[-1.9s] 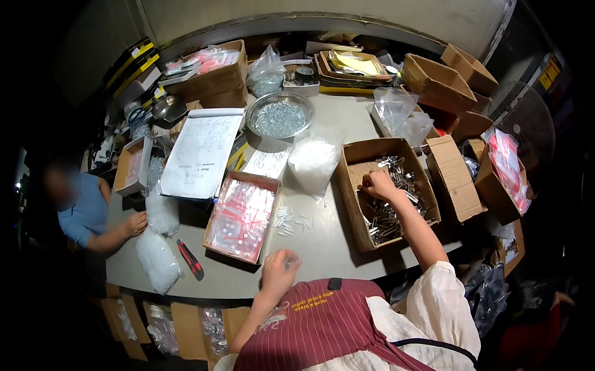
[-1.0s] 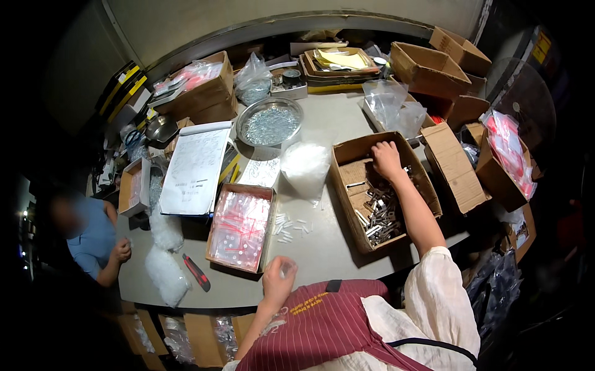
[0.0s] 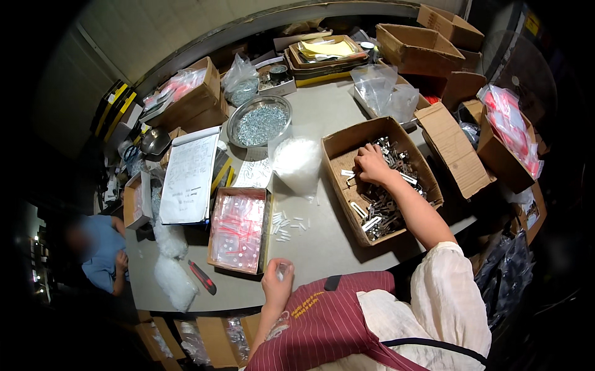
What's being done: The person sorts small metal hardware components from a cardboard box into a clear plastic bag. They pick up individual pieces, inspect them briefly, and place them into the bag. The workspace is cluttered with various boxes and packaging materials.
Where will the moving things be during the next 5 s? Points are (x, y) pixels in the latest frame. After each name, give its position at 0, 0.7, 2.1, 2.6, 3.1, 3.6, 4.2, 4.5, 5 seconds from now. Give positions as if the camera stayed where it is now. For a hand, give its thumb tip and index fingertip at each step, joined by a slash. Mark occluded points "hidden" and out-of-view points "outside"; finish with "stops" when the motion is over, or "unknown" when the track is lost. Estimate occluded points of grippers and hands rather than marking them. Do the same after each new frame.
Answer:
small clear zip bag: (283, 271) (281, 272) (306, 258) (294, 256) (289, 260) (256, 285) hidden hidden hidden
small clear zip bag: hidden hidden hidden hidden hidden hidden hidden (241, 205) (235, 221)
small metal brackets: (354, 174) (353, 177) (303, 257) (293, 259) (275, 275) (257, 290) hidden hidden hidden
right hand: (359, 172)/(359, 167) (353, 178)/(358, 171) (304, 245)/(299, 234) (305, 253)/(300, 247) (295, 250)/(294, 240) (269, 277)/(268, 273) (242, 210)/(247, 192) (247, 207)/(248, 205) (243, 207)/(243, 214)

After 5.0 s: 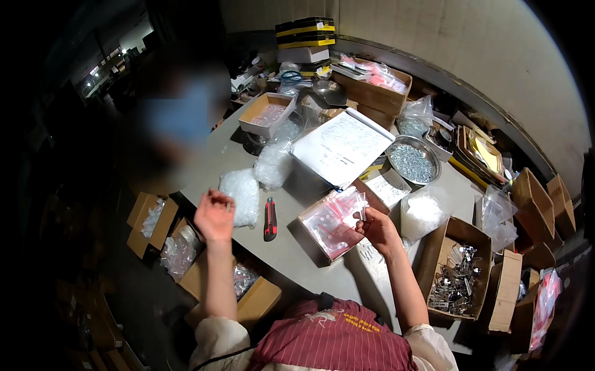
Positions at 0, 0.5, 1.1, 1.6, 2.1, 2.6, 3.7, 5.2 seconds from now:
small clear zip bag: (353, 211) (361, 235) (363, 244) (361, 251) (362, 265) (354, 282) (359, 281) (367, 273)
left hand: (204, 195)/(211, 190) (353, 230)/(354, 225) (200, 168)/(235, 132) (266, 185)/(293, 167) (354, 257)/(357, 252) (351, 267)/(348, 266) (349, 274)/(357, 259) (369, 279)/(367, 270)
right hand: (370, 208)/(364, 212) (374, 221)/(361, 230) (367, 240)/(367, 239) (368, 248)/(365, 244) (367, 268)/(364, 264) (360, 281)/(356, 279) (362, 300)/(351, 280) (374, 276)/(376, 266)

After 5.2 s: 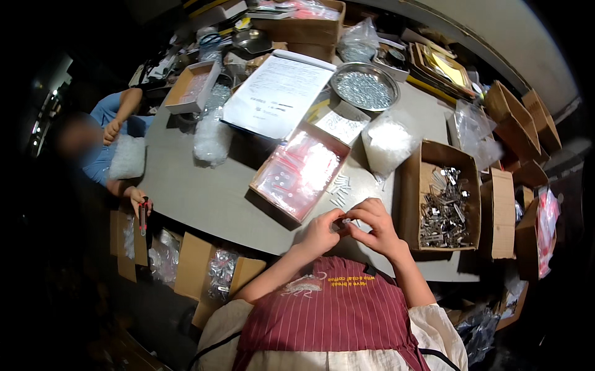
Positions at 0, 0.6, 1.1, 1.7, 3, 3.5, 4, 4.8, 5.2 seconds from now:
small clear zip bag: (342, 224) (317, 250) (346, 216) (371, 218) (361, 217) (353, 208) (347, 207) (337, 219) (334, 201)
small metal brackets: hidden hidden (430, 169) (404, 202) (362, 216) hidden hidden (339, 227) (338, 208)
left hand: (348, 229)/(343, 219) (320, 251)/(311, 245) (356, 218)/(348, 214) (381, 222)/(374, 214) (374, 224)/(369, 210) (340, 197)/(342, 191) (342, 201)/(338, 195) (329, 209)/(325, 205) (324, 215)/(327, 205)
right hand: (351, 227)/(349, 216) (439, 194)/(436, 188) (431, 167)/(436, 164) (409, 205)/(405, 196) (366, 233)/(360, 225) (364, 198)/(364, 195) (358, 206)/(361, 205) (356, 220)/(357, 216) (351, 205)/(353, 204)

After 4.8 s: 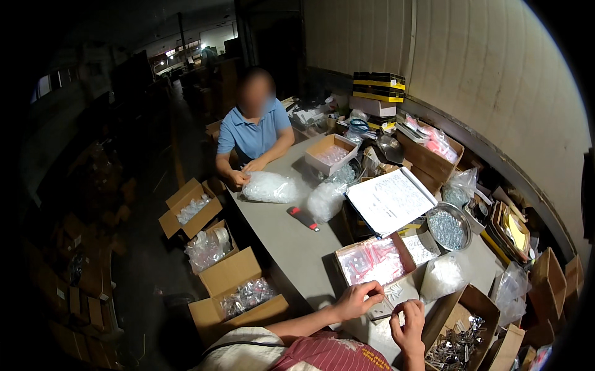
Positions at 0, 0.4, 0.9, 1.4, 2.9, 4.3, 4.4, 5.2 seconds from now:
small clear zip bag: (383, 308) (389, 295) (331, 273) (252, 289) hidden hidden hidden hidden
small clear zip bag: hidden hidden hidden hidden (378, 299) (374, 324) (374, 325) (383, 328)
small metal brackets: (380, 314) (389, 301) (329, 280) hidden hidden hidden hidden hidden
left hand: (382, 298)/(381, 295) (375, 301)/(381, 296) (320, 277)/(326, 275) (250, 282)/(252, 277) (364, 303)/(375, 285) (370, 324)/(376, 319) (370, 325)/(377, 319) (386, 334)/(387, 327)
right hand: (395, 316)/(398, 312) (399, 302)/(401, 303) (380, 276)/(380, 272) (378, 280)/(378, 272) (390, 303)/(394, 299) (385, 332)/(388, 323) (388, 333)/(390, 322) (464, 321)/(465, 320)

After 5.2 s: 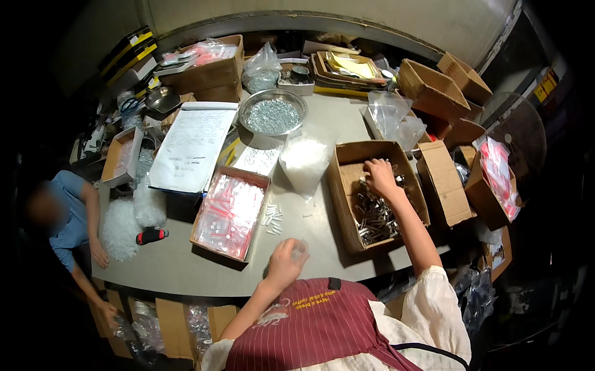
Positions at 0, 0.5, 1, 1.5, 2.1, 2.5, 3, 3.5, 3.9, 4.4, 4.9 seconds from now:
small metal brackets: hidden hidden (359, 183) (354, 179) (354, 177) (353, 175) (353, 173) (359, 166) (300, 253) (304, 263) (296, 260)
left hand: (307, 254)/(301, 249) (308, 257)/(303, 253) (305, 258)/(301, 254) (308, 259)/(304, 252) (316, 261)/(314, 244) (310, 255)/(306, 240) (309, 252)/(304, 238) (312, 255)/(308, 247) (311, 255)/(304, 246) (315, 264)/(309, 256) (290, 249)/(288, 243)
right hand: (368, 176)/(368, 174) (369, 183)/(368, 177) (365, 180)/(364, 180) (358, 179)/(359, 180) (357, 178)/(358, 177) (361, 168)/(359, 166) (358, 166)/(358, 165) (370, 161)/(368, 162) (308, 248)/(306, 244) (312, 269)/(304, 265) (305, 249)/(306, 244)

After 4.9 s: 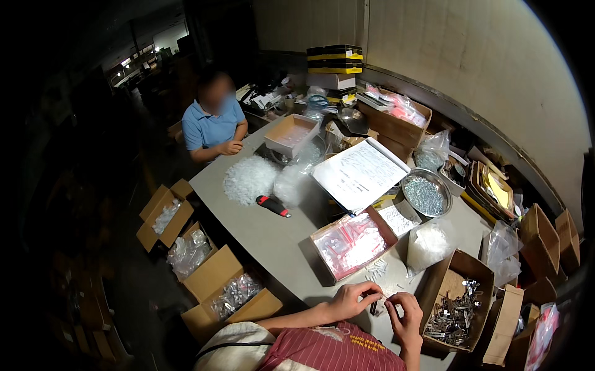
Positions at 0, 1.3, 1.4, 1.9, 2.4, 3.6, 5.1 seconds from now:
small clear zip bag: (379, 304) (292, 257) (278, 255) (212, 276) (203, 278) hidden hidden
small clear zip bag: hidden hidden hidden hidden hidden (338, 287) (376, 305)
small metal brackets: (375, 308) (294, 265) (281, 264) (213, 284) (204, 282) hidden hidden
small white plastic plugs: hidden hidden hidden hidden hidden (403, 284) (384, 305)
left hand: (378, 298)/(379, 293) (277, 250)/(281, 250) (261, 248)/(266, 250) (209, 261)/(220, 257) (183, 262)/(214, 255) (337, 288)/(337, 284) (367, 305)/(370, 298)
right hand: (387, 305)/(392, 302) (380, 281)/(380, 281) (370, 276)/(371, 274) (363, 262)/(368, 240) (358, 261)/(365, 244) (397, 293)/(405, 281) (385, 308)/(391, 303)

